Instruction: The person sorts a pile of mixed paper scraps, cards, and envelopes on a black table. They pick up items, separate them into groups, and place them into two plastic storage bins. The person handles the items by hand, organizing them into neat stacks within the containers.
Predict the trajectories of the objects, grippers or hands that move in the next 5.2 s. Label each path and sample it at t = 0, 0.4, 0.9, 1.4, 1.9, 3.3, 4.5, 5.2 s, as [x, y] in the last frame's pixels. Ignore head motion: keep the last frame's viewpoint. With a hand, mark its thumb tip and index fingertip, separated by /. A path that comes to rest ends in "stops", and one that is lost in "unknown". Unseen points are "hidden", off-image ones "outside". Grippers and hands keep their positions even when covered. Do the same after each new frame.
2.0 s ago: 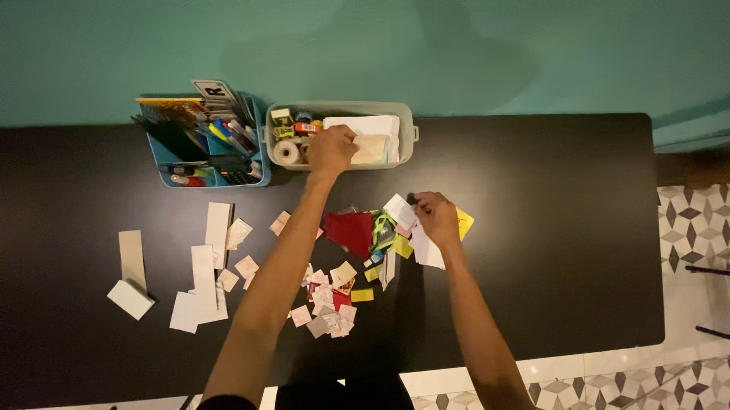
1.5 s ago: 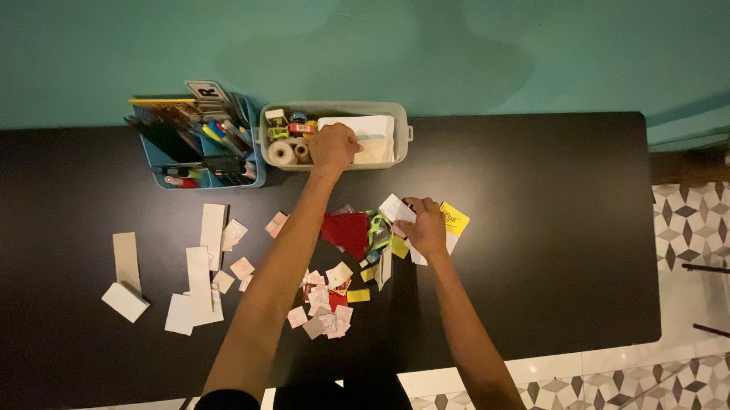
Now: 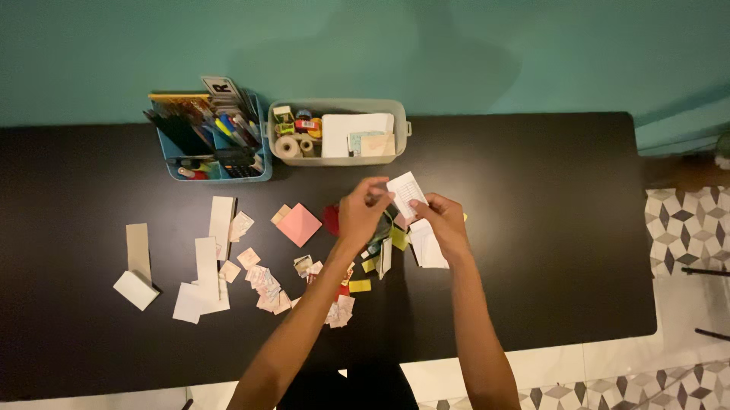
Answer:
white printed card: [406, 194] [394, 167] [380, 128] [374, 142] [374, 146] [383, 147] stops
stack of white papers: [429, 247] [429, 247] [429, 247] [429, 247] [429, 247] [434, 263] [369, 341] [401, 332]
left hand: [393, 196]/[387, 178] [380, 168]/[372, 158] [367, 126]/[362, 120] [365, 138]/[359, 133] [364, 144]/[359, 139] [355, 246]/[357, 239] [358, 302]/[365, 295] [378, 294]/[382, 286]
right hand: [413, 205]/[410, 205] [405, 175]/[405, 173] [400, 125]/[403, 119] [428, 150]/[425, 141] [439, 181]/[435, 172] [420, 260]/[445, 247] [389, 311]/[398, 291] [429, 301]/[424, 289]

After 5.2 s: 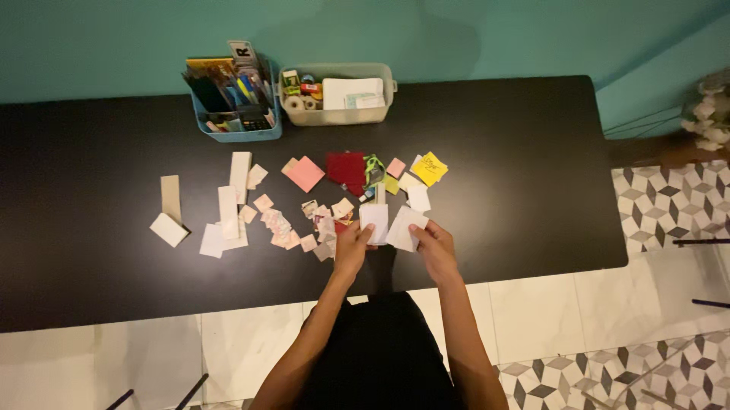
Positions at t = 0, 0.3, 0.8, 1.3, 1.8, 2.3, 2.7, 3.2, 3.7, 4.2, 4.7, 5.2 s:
stack of white papers: [384, 225] [397, 239] [384, 240] [379, 242] [376, 242] [385, 235] [392, 219] [384, 232] [374, 237] [372, 240] [369, 244] [363, 242]
white square paper: [417, 197] [417, 197] [417, 197] [416, 194] [426, 199] [440, 196] [411, 215] [391, 229] [379, 234] [377, 236] [371, 243] [365, 240]
left hand: [371, 225]/[375, 222] [386, 233]/[385, 241] [379, 231]/[388, 230] [380, 233]/[386, 226] [377, 233]/[384, 231] [386, 222]/[393, 223] [401, 214]/[401, 210] [383, 224]/[391, 217] [372, 229]/[378, 222] [371, 232]/[377, 225] [368, 236]/[373, 228] [363, 232]/[366, 222]
right hand: [413, 227]/[409, 220] [399, 238]/[396, 233] [408, 216]/[408, 214] [413, 210]/[427, 203] [429, 210]/[434, 206] [444, 206]/[442, 204] [413, 222]/[413, 225] [425, 206]/[432, 199] [425, 209]/[434, 201] [427, 206]/[433, 201] [414, 204]/[424, 184] [422, 186]/[424, 184]

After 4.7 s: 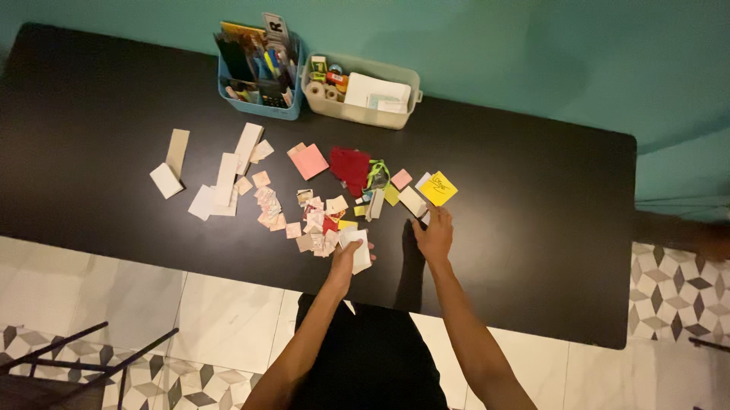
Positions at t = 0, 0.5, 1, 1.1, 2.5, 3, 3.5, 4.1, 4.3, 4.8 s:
stack of white papers: [356, 249] [351, 245] [367, 224] [367, 227] [354, 240] stops
cream rectangular card: [412, 202] [415, 201] [375, 223] [375, 230] [359, 247] stops
yellow note with writing: [438, 189] [438, 189] [438, 189] [438, 189] [436, 191] [422, 210] [413, 215] stops
white card with rounded corners: hidden hidden hidden hidden hidden [441, 188] [441, 193] [448, 199] [452, 202] [466, 215]
white square note: [423, 180] [423, 180] [423, 180] [423, 180] [423, 180] [423, 180] [432, 183] [438, 189] [442, 192] [453, 206]
left hand: [359, 241]/[367, 234] [354, 236]/[361, 227] [373, 215]/[376, 211] [373, 215]/[378, 213] [358, 233]/[364, 232] stops
right hand: [414, 221]/[429, 204] [427, 205]/[429, 204] [390, 232]/[390, 232] [384, 231]/[384, 229] [434, 205]/[456, 190] [441, 217]/[439, 214] [435, 205]/[446, 182] [437, 208]/[456, 200] [441, 211]/[460, 203] [454, 222]/[466, 222]

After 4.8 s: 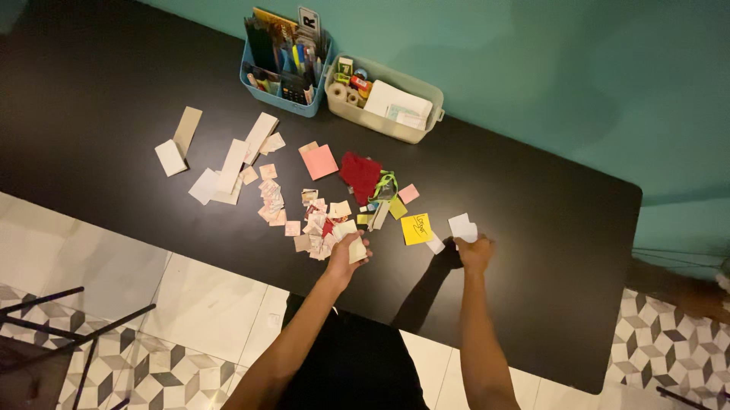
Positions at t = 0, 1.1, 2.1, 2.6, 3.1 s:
stack of white papers: [351, 241] [366, 222] [346, 194] [347, 164] [348, 150]
cream rectangular card: [357, 249] [368, 226] [337, 188] [337, 158] [339, 144]
white card with rounded corners: [468, 232] [412, 224] [443, 127] [414, 115] [410, 128]
white square note: [459, 224] [394, 217] [355, 192] [357, 155] [359, 137]
left hand: [356, 233]/[363, 233] [369, 210]/[382, 211] [353, 192]/[358, 191] [352, 159]/[355, 161] [356, 145]/[359, 147]
right hand: [455, 238]/[467, 239] [406, 227]/[402, 226] [452, 130]/[449, 132] [422, 106]/[424, 102] [417, 134]/[418, 131]

